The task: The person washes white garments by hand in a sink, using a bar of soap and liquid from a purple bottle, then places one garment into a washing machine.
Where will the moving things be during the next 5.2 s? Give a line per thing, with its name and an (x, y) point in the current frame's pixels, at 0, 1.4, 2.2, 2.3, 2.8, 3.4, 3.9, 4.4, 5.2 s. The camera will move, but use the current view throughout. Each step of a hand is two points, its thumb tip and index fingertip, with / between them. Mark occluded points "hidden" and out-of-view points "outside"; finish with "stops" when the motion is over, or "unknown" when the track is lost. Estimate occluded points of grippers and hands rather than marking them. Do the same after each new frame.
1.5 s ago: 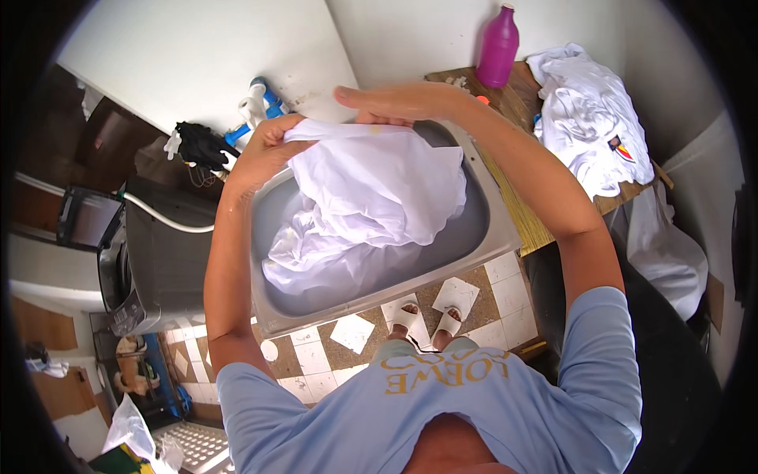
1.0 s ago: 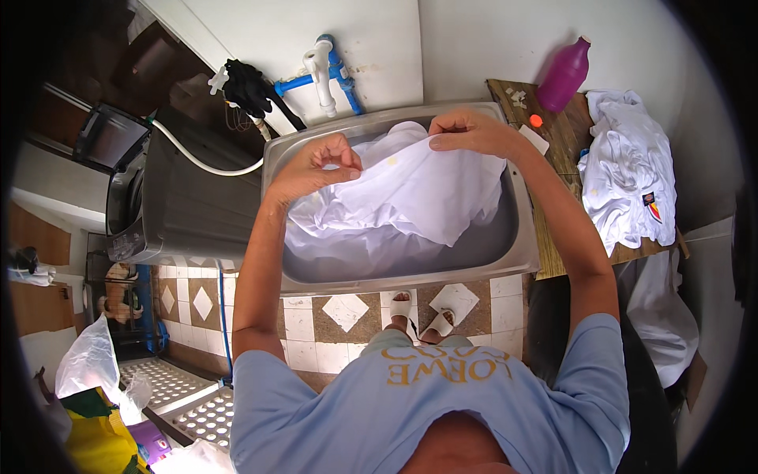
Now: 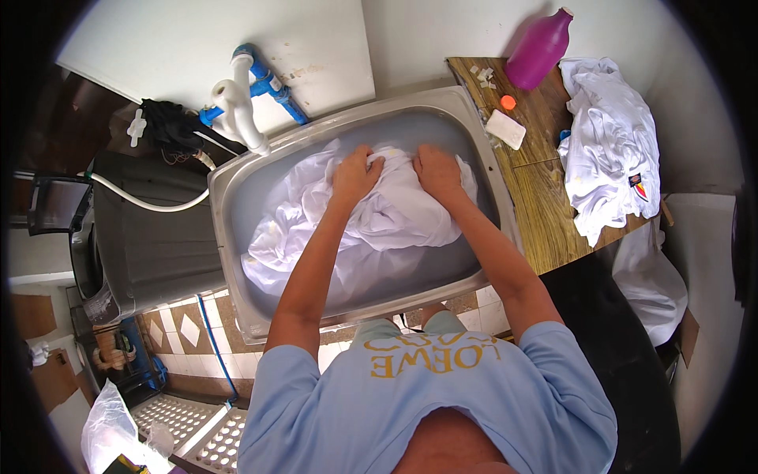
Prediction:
wet white garment with yellow stain: (367, 216) (369, 215) (375, 211) (377, 209) (376, 211) (365, 217) (338, 229) (365, 222) (353, 221)
purple plastic bottle: (538, 51) (539, 45) (525, 63) (545, 56) (543, 50) stops
white bar of soap: (506, 129) (506, 129) (506, 129) (506, 129) (502, 128) (452, 137) (373, 159) (407, 156) (505, 131)
left hand: (383, 159)/(369, 155) (373, 185)/(378, 173) (355, 194)/(360, 184) (358, 192)/(363, 182) (370, 190)/(376, 181) (362, 176)/(367, 169) (375, 179)/(384, 172) (369, 194)/(381, 182) (292, 204)/(305, 191)
right hand: (417, 159)/(423, 156) (515, 60)/(545, 45) (501, 88)/(528, 61) (523, 70)/(552, 56) (500, 132)/(510, 103) (442, 126)/(435, 120) (360, 163)/(359, 149) (391, 133)/(390, 139) (400, 153)/(397, 133)

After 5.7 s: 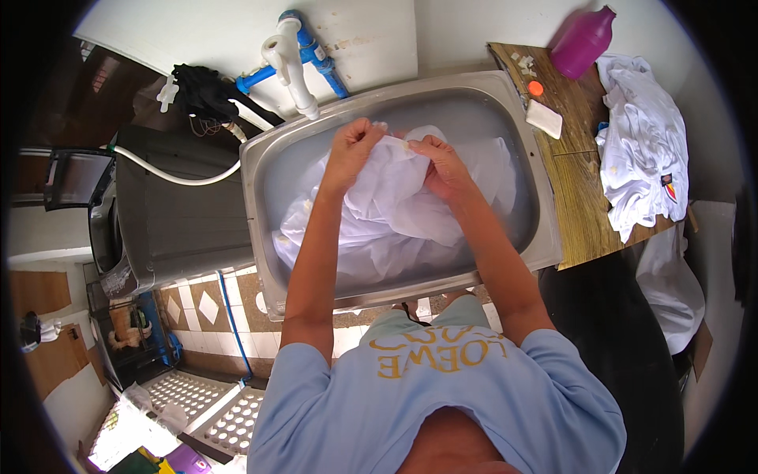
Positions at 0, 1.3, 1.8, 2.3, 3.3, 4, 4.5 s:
wet white garment with yellow stain: (385, 201) (389, 204) (395, 203) (394, 202) (386, 183) (388, 207) (392, 200)
left hand: (385, 130)/(377, 144) (421, 124)/(422, 118) (417, 115)/(394, 136) (421, 115)/(397, 135) (442, 124)/(437, 126) (424, 128)/(422, 131) (426, 112)/(405, 132)
right hand: (413, 139)/(424, 148) (438, 125)/(411, 130) (446, 119)/(440, 144) (449, 118)/(439, 139) (454, 124)/(430, 132) (441, 128)/(422, 140) (450, 119)/(436, 137)

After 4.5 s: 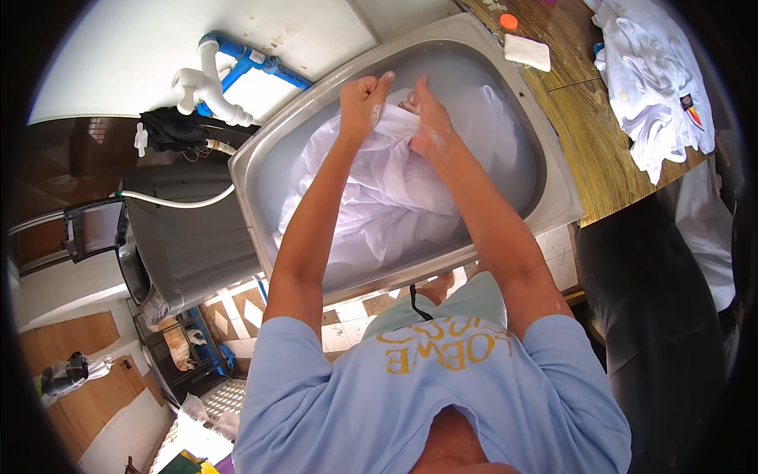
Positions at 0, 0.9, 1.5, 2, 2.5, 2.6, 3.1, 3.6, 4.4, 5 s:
wet white garment with yellow stain: (379, 178) (399, 159) (399, 160) (400, 169) (389, 157) (398, 178) (382, 162) (399, 175) (401, 166) (399, 175)
left hand: (390, 76)/(374, 103) (431, 49)/(416, 68) (401, 66)/(393, 84) (449, 61)/(438, 79) (455, 66)/(449, 71) (441, 66)/(435, 72) (466, 79)/(460, 84) (440, 69)/(434, 75) (406, 56)/(389, 85) (425, 94)/(428, 84)
right hand: (422, 77)/(411, 100) (485, 47)/(467, 66) (452, 56)/(452, 70) (454, 74)/(455, 82) (467, 72)/(451, 79) (458, 70)/(441, 79) (461, 70)/(450, 83) (458, 72)/(442, 82) (456, 62)/(447, 82) (448, 59)/(435, 78)

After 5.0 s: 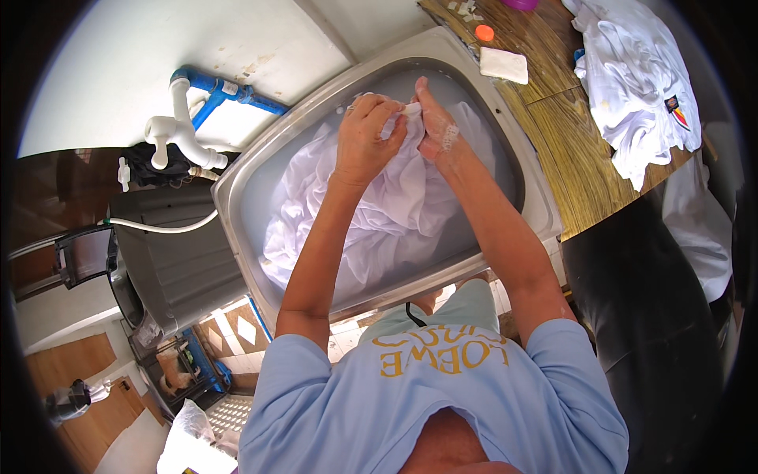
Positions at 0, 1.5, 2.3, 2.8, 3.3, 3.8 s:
wet white garment with yellow stain: (377, 201) (389, 185) (383, 186) (381, 194) (392, 182) (370, 163)
left hand: (398, 119)/(400, 109) (445, 26)/(445, 23) (407, 105)/(405, 119) (416, 113)/(422, 107) (410, 88)/(416, 87) (485, 64)/(485, 55)
right hand: (421, 78)/(408, 99) (439, 90)/(425, 106) (451, 75)/(441, 98) (467, 115)/(472, 109) (457, 113)/(462, 102) (427, 123)/(418, 115)

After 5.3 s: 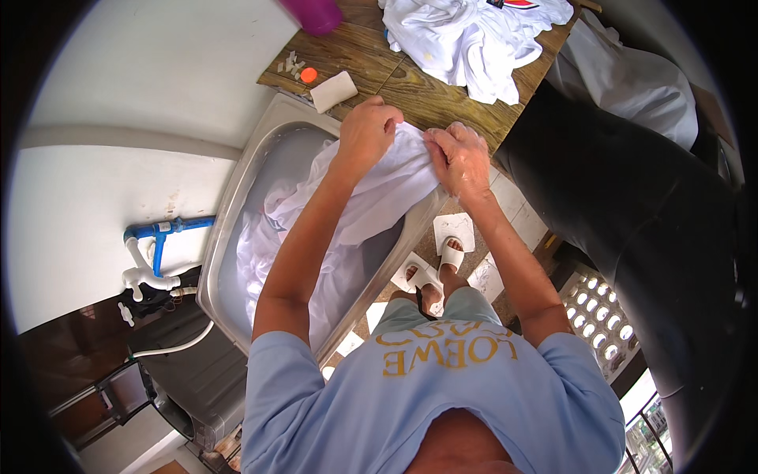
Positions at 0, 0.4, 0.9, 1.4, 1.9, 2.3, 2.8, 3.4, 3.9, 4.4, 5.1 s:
wet white garment with yellow stain: (343, 225) (343, 223) (344, 222) (344, 217) (343, 217) (342, 216) (343, 217) (342, 217) (344, 218) (337, 208) (326, 221)
right hand: (434, 145)/(432, 139) (436, 141)/(438, 142) (438, 140)/(440, 141) (438, 138)/(440, 139) (438, 138)/(440, 140) (439, 138)/(440, 139) (440, 137)/(439, 137) (440, 137)/(441, 138) (439, 140)/(441, 140) (435, 139)/(433, 124) (430, 129)/(427, 125)

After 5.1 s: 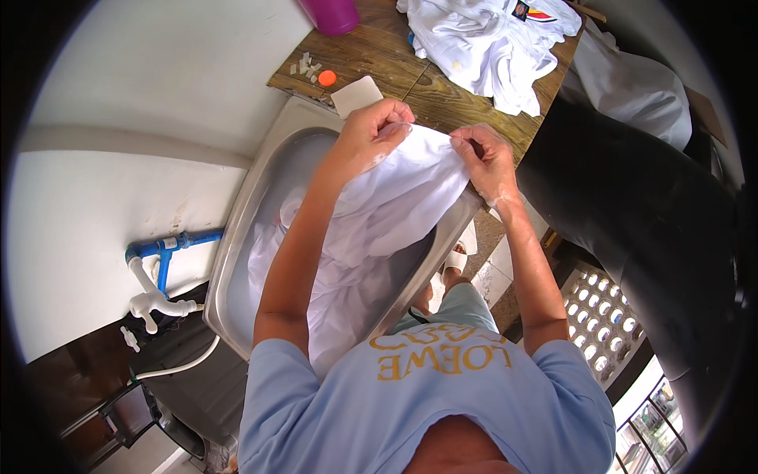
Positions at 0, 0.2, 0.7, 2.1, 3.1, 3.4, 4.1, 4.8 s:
wet white garment with yellow stain: (353, 235) (362, 229) (365, 227) (368, 223) (336, 247) (321, 272) (322, 260) (312, 260)
left hand: (408, 132)/(411, 125) (421, 124)/(422, 119) (423, 128)/(416, 122) (417, 128)/(414, 120) (332, 149)/(313, 162) (297, 197)/(295, 204) (283, 191)/(300, 196) (335, 151)/(336, 168)
right hand: (458, 141)/(455, 136) (460, 140)/(453, 132) (456, 148)/(451, 140) (455, 148)/(451, 142) (398, 138)/(394, 133) (319, 169)/(323, 167) (324, 158)/(323, 161) (320, 154)/(310, 167)

